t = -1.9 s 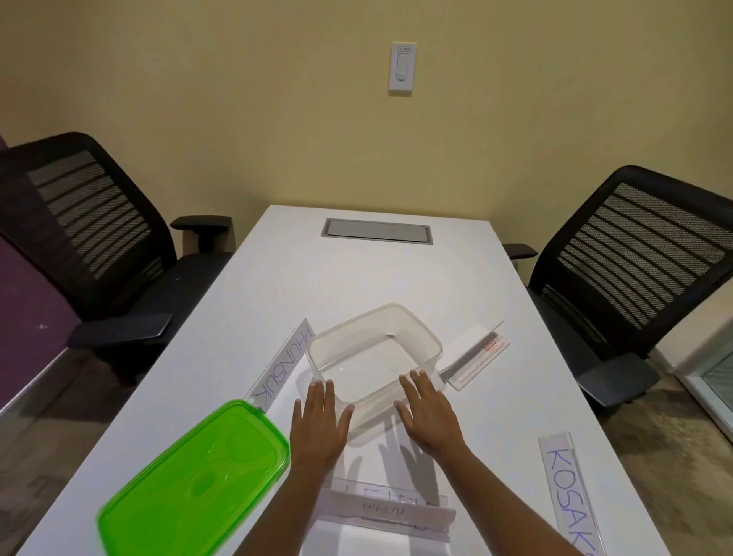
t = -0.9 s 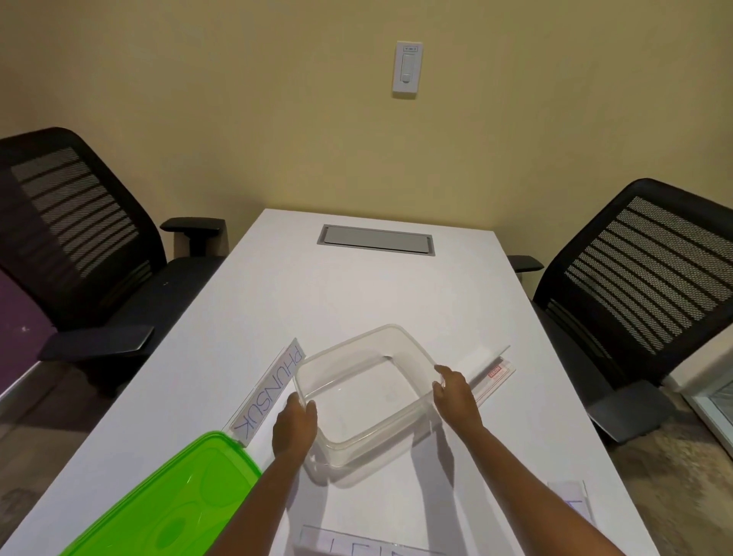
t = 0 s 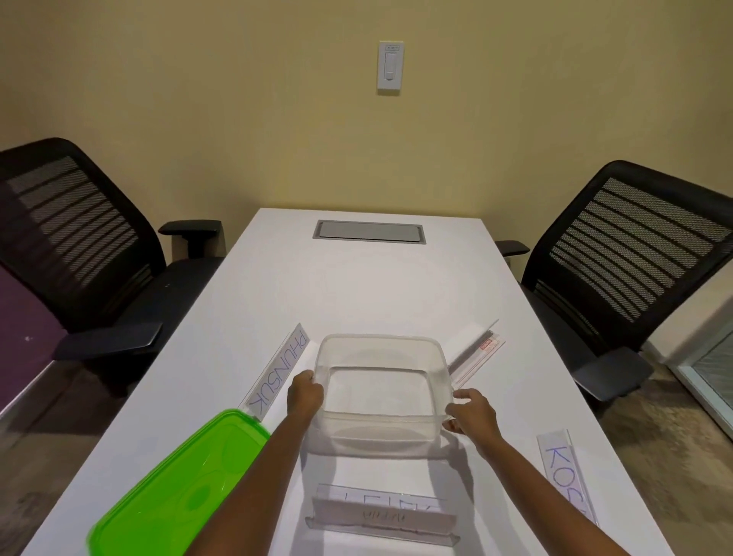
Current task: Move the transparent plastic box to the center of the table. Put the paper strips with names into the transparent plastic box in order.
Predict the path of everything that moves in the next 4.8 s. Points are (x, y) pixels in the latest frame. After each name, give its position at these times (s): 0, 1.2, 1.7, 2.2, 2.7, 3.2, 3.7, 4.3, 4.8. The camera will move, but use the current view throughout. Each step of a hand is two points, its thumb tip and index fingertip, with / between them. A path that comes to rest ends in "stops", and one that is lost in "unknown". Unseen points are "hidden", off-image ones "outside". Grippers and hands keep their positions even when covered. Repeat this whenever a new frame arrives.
PETER name strip: (383, 514) (383, 512) (389, 495) (408, 463) (399, 449) (395, 394) (389, 372) (388, 384) (387, 385)
left hand: (308, 392)/(316, 392) (317, 521)/(334, 504) (331, 493)/(335, 482) (343, 449)/(347, 434) (332, 435)/(340, 414) (329, 364)/(330, 365) (344, 364)/(336, 362) (353, 372)/(347, 368) (357, 371)/(348, 365)
right hand: (453, 411)/(454, 398) (454, 535)/(450, 535) (453, 490)/(469, 515) (474, 452)/(469, 469) (469, 434)/(458, 437) (455, 389)/(451, 382) (424, 354)/(433, 347) (415, 372)/(419, 361) (405, 384)/(409, 372)

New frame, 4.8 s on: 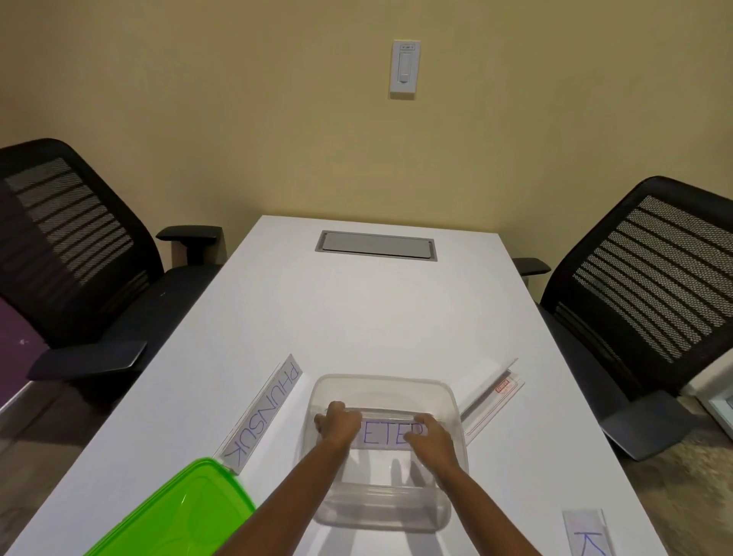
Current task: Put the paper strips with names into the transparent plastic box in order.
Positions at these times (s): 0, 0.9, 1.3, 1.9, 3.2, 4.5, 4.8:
KOSAKSI name strip: (589, 535) (589, 535) (589, 535) outside outside (401, 429) (395, 434)
left hand: (351, 420)/(343, 409) (513, 497)/(520, 473) outside outside (531, 515)/(540, 537) (326, 419)/(318, 418) (328, 446)/(329, 426)
right hand: (407, 439)/(412, 421) (561, 504)/(552, 490) outside outside outside (473, 429)/(466, 420) (453, 414)/(454, 410)

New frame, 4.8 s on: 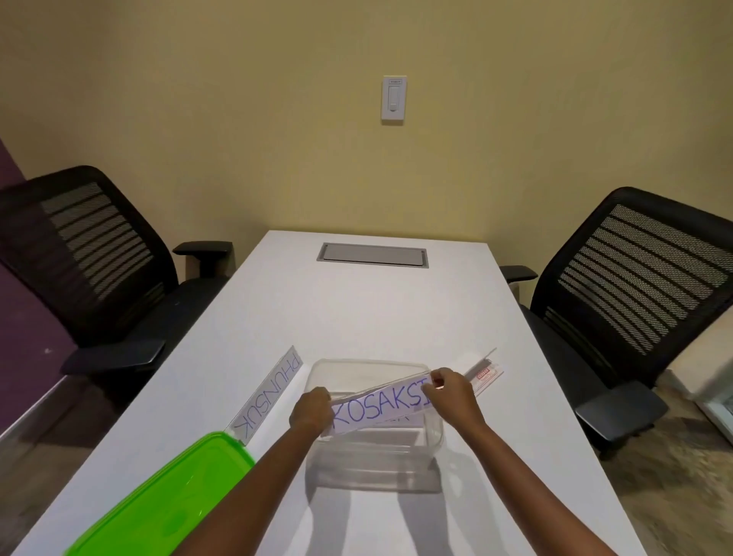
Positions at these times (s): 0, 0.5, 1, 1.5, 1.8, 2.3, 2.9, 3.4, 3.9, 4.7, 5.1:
KOSAKSI name strip: (380, 406) (377, 419) (371, 435) (370, 440) stops
PHUNSUK name strip: (267, 394) (267, 394) (267, 394) (267, 394) (267, 394) (267, 394) (266, 393) (270, 357) (293, 338) (340, 372) (359, 395)
left hand: (322, 415)/(324, 401) (336, 436)/(328, 423) (341, 417)/(335, 408) (340, 426)/(336, 427) (322, 398)/(331, 392) (254, 424)/(250, 408) (236, 415)/(243, 419) (230, 370)/(234, 384) (270, 371)/(274, 369) (281, 364)/(278, 355) (300, 389)/(301, 384)
right hand: (427, 383)/(429, 382) (410, 405)/(420, 411) (414, 425)/(415, 420) (415, 426)/(411, 423) (395, 413)/(389, 416) (299, 416)/(293, 408) (290, 479)/(278, 464) (283, 412)/(276, 406) (278, 375)/(275, 390) (367, 375)/(377, 379) (406, 389)/(399, 386)

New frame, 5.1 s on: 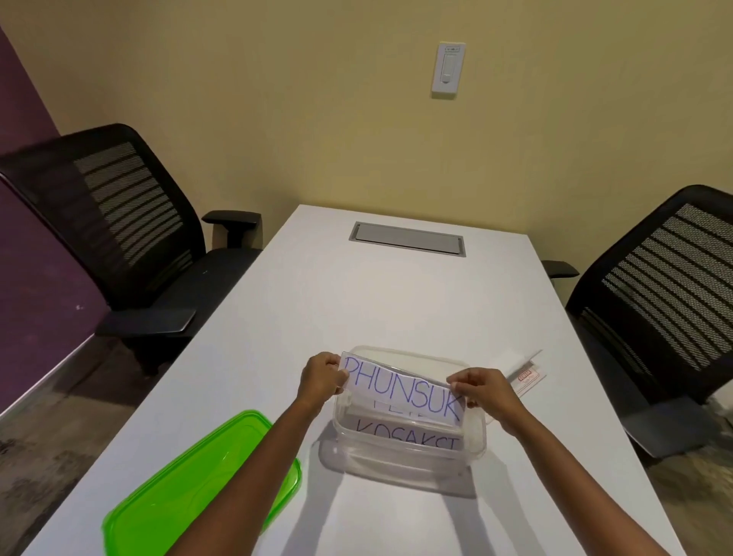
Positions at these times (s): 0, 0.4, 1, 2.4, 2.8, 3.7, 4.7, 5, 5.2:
CHAN name strip: (519, 378) (519, 378) (519, 378) (519, 378) (516, 381) (525, 397) (575, 390) (559, 391) (539, 392)
left hand: (341, 378)/(345, 373) (370, 379)/(359, 377) (370, 393)/(358, 389) (498, 464)/(513, 427) (525, 424)/(514, 381) (502, 411)/(506, 400) (508, 408)/(498, 389) (495, 396)/(507, 412) (469, 392)/(482, 402)
right hand: (454, 388)/(446, 384) (451, 383)/(446, 379) (431, 401)/(431, 395) (530, 435)/(519, 424) (538, 446)/(540, 431) (556, 419)/(543, 419) (581, 402)/(584, 404) (565, 403)/(569, 410) (559, 408)/(560, 411)

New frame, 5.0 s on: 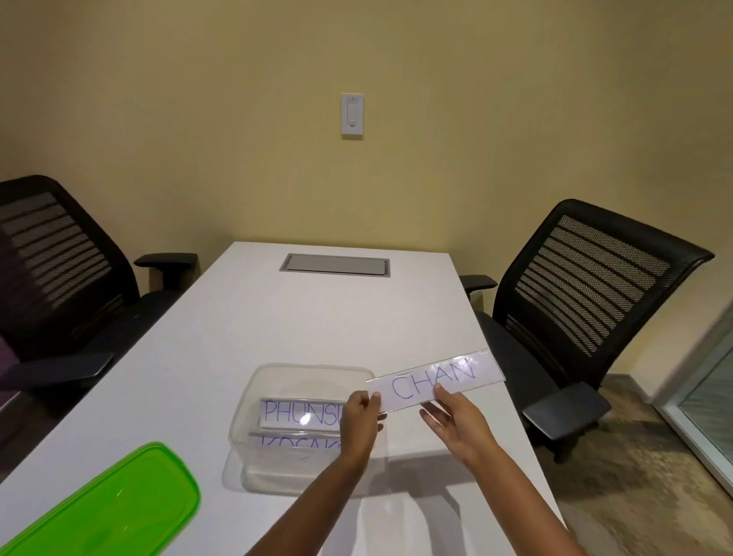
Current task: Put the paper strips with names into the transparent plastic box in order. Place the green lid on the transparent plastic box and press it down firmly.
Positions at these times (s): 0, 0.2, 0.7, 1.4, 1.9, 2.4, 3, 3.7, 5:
green plastic lid: (109, 514) (109, 514) (109, 514) (109, 514) (109, 514) (109, 514) (109, 514) (109, 514) (111, 538)
CHAN name strip: (435, 381) (416, 384) (347, 389) (308, 425) (307, 437) (307, 441) stops
left hand: (373, 391)/(381, 403) (350, 390)/(355, 396) (284, 396)/(287, 392) (239, 408)/(253, 400) (247, 419)/(255, 415) (248, 422)/(254, 419) (252, 466)/(251, 450) (227, 429)/(230, 434) outside
right hand: (432, 389)/(433, 394) (424, 393)/(422, 395) (407, 387)/(405, 378) (358, 418)/(361, 404) (354, 431)/(355, 423) (351, 435)/(355, 431) (337, 417)/(339, 431) (295, 471)/(287, 467) (172, 518)/(180, 511)

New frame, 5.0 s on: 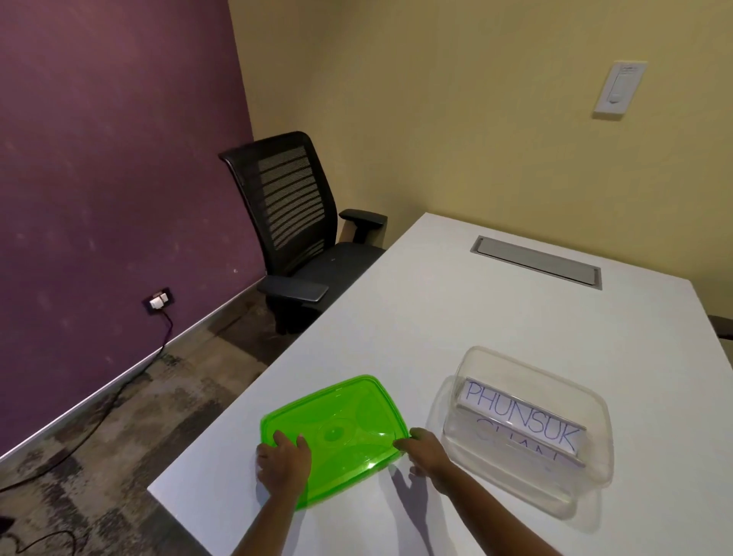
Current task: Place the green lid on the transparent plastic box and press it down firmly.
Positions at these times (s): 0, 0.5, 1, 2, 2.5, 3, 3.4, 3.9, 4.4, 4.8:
green plastic lid: (333, 436) (349, 413) (417, 363) (550, 366) (554, 369) (534, 397) (529, 400) (526, 405) stops
left hand: (298, 440)/(275, 442) (295, 444)/(280, 434) (351, 389)/(346, 375) (462, 354)/(477, 357) (466, 361)/(472, 361) (462, 376)/(466, 388) (461, 379)/(450, 373) (459, 387)/(448, 382) (463, 400)/(453, 408) (463, 403)/(454, 402)
right hand: (395, 449)/(407, 448) (407, 409)/(400, 399) (480, 374)/(491, 349) (643, 380)/(650, 365) (652, 382)/(647, 384) (609, 417)/(605, 426) (603, 427)/(604, 429) (600, 434)/(605, 432) (597, 447)/(591, 462) (595, 458)/(597, 470)

